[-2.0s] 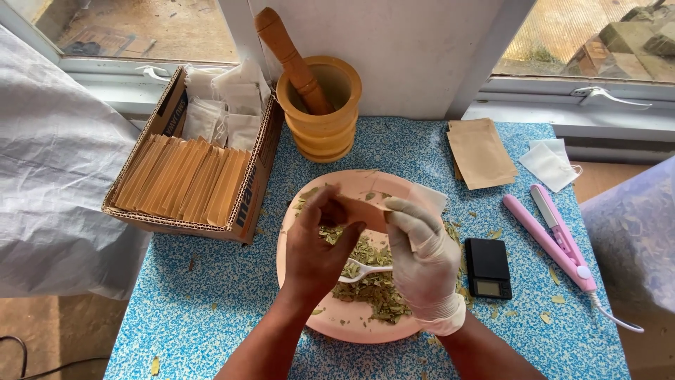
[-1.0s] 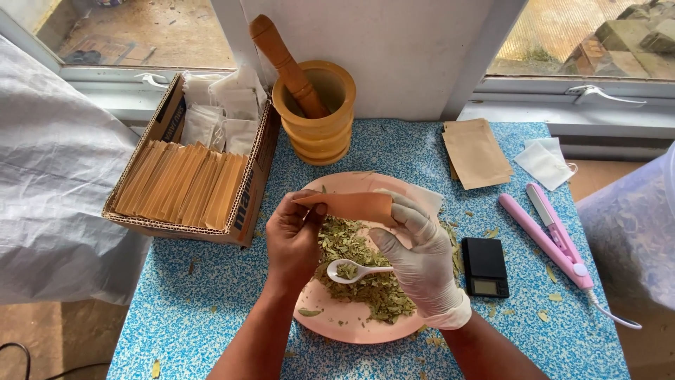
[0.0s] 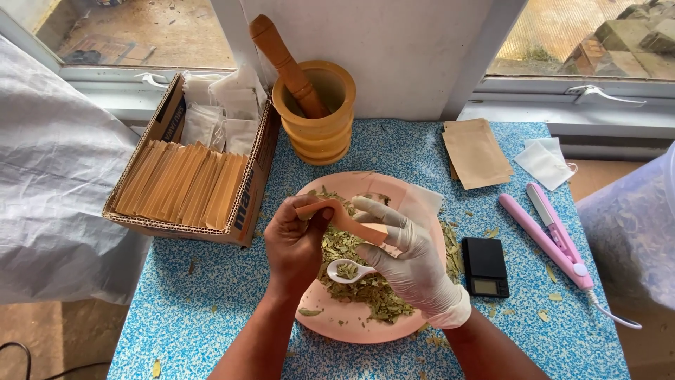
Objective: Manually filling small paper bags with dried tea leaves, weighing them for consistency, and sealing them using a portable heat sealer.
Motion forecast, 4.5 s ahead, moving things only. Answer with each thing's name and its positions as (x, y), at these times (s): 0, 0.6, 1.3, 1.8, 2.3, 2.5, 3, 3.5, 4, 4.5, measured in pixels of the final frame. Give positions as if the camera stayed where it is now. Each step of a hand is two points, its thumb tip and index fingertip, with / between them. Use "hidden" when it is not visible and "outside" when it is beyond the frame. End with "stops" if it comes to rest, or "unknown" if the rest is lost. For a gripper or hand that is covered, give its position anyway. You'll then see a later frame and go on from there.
brown paper pouch: (343, 218) (354, 215) (355, 224) (353, 226) (336, 237) (333, 237) (355, 218) (360, 250) (345, 232) (362, 242)
left hand: (328, 212)/(324, 201) (329, 211)/(338, 206) (314, 204)/(327, 209) (317, 208)/(330, 205) (321, 218)/(302, 171) (308, 212)/(300, 176) (320, 239)/(318, 173) (345, 276)/(372, 216) (350, 256)/(363, 203) (346, 265)/(386, 221)
right hand: (355, 250)/(350, 227) (361, 231)/(355, 208) (350, 243)/(360, 195) (356, 233)/(362, 186) (343, 252)/(347, 205) (342, 255)/(356, 205) (372, 229)/(382, 191) (402, 234)/(365, 208) (360, 245)/(355, 248) (377, 243)/(364, 243)

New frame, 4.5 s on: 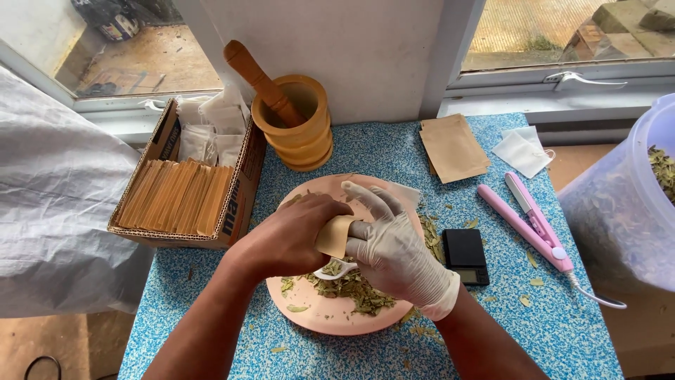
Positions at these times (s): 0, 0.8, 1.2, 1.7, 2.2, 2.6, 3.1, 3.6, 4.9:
brown paper pouch: (332, 236) (336, 232) (338, 234) (340, 237) (339, 231) (331, 220) (337, 219) (336, 220) (328, 219)
filled white tea bag: (407, 197) (407, 197) (407, 197) (407, 197) (407, 197) (407, 197) (407, 197) (407, 197) (375, 195)
left hand: (317, 258)/(355, 216) (311, 247)/(348, 203) (317, 248)/(351, 207) (331, 255)/(360, 217) (335, 250)/(362, 207) (324, 243)/(345, 195) (333, 242)/(348, 195) (330, 244)/(346, 196) (324, 242)/(336, 197)
right hand: (348, 237)/(333, 237) (366, 247)/(334, 227) (373, 248)/(342, 240) (367, 257)/(366, 250) (370, 243)/(354, 240) (405, 206)/(382, 200) (431, 185)/(410, 172) (429, 192)/(398, 189) (392, 185)/(376, 184)

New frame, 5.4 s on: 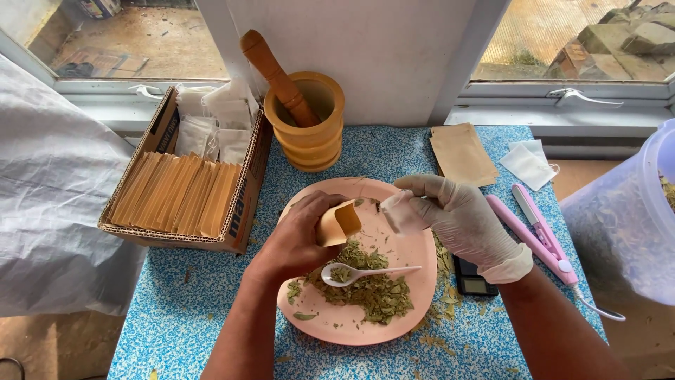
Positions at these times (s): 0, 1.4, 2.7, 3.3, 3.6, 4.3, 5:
brown paper pouch: (336, 224) (348, 216) (354, 218) (354, 218) (354, 218) (356, 222) (359, 227)
filled white tea bag: (403, 212) (383, 214) (378, 213) (376, 215) (376, 215) (374, 213) hidden
left hand: (335, 249)/(347, 204) (346, 243)/(349, 182) (346, 247)/(348, 183) (344, 243)/(346, 182) (342, 242)/(345, 183) (346, 248)/(350, 186) (351, 258)/(357, 191)
right hand: (409, 196)/(393, 179) (389, 201)/(395, 190) (382, 201)/(392, 174) (377, 210)/(389, 183) (382, 211)/(396, 182) (373, 212)/(387, 187) (367, 225)/(372, 195)

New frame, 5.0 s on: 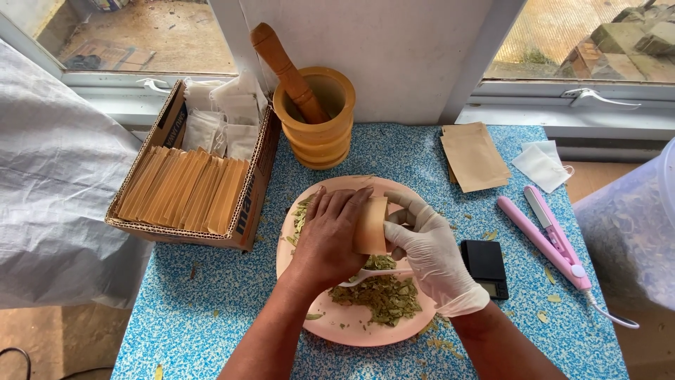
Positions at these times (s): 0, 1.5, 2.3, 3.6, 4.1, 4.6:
brown paper pouch: (369, 226) (371, 259) (371, 265) (370, 261) (371, 256) (374, 221)
left hand: (359, 258)/(368, 189) (375, 282)/(406, 228) (369, 287)/(409, 238) (374, 284)/(401, 235) (365, 286)/(396, 225) (397, 254)/(356, 171)
right hand: (378, 224)/(383, 194) (370, 262)/(386, 258) (375, 266)/(398, 267) (375, 267)/(392, 263) (381, 275)/(392, 263) (388, 254)/(392, 217)

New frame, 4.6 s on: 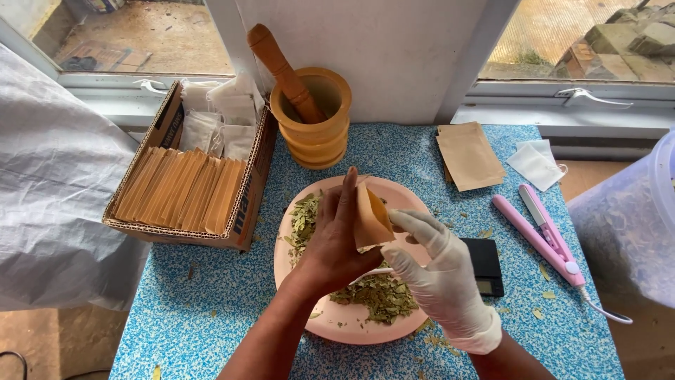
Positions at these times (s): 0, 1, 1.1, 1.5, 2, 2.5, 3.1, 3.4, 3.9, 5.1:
brown paper pouch: (371, 218) (378, 233) (379, 233) (379, 230) (384, 235) (380, 235) (370, 228) (363, 232) (359, 237) (357, 238)
pink heat sealer: (542, 235) (542, 235) (542, 235) (542, 235) (538, 226) (541, 223) (454, 211) (406, 211) (385, 212) (381, 212)
left hand: (395, 251)/(354, 170) (372, 220)/(372, 216) (369, 219)/(370, 220) (366, 212)/(369, 219) (372, 215)/(376, 225) (370, 216)/(369, 225) (356, 211)/(360, 207) (350, 212)/(354, 203) (344, 217)/(346, 203) (341, 218)/(344, 199)
right hand: (385, 251)/(389, 214) (401, 225)/(415, 188) (401, 225)/(417, 188) (413, 215)/(432, 181) (520, 232)/(547, 208) (522, 233)/(548, 220) (444, 231)/(459, 173) (391, 234)/(398, 176) (379, 235)/(386, 190) (381, 234)/(389, 195)

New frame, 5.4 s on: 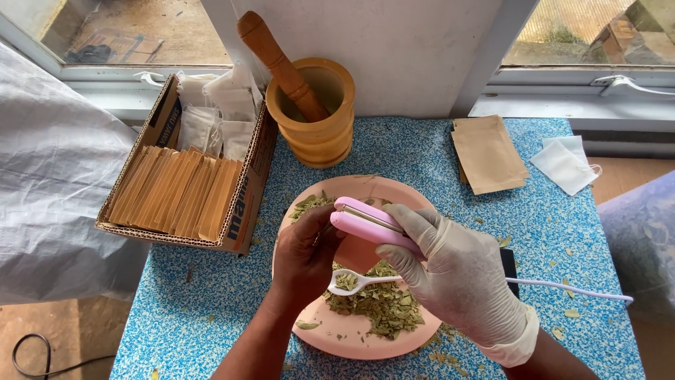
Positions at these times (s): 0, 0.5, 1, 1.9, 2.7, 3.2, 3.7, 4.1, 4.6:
brown paper pouch: (358, 251) (357, 251) (357, 251) (365, 232) (375, 235) stops
pink heat sealer: (383, 227) (382, 228) (380, 229) (412, 231) (420, 229) (419, 227) (414, 228) stops
left hand: (340, 227)/(343, 207) (340, 227)/(343, 208) (340, 226)/(343, 207) (332, 220)/(338, 208) (354, 234)/(352, 217) stops
right hand: (383, 251)/(393, 205) (381, 249)/(391, 208) (380, 245)/(389, 206) (409, 241)/(423, 207) (418, 246)/(428, 207) stops

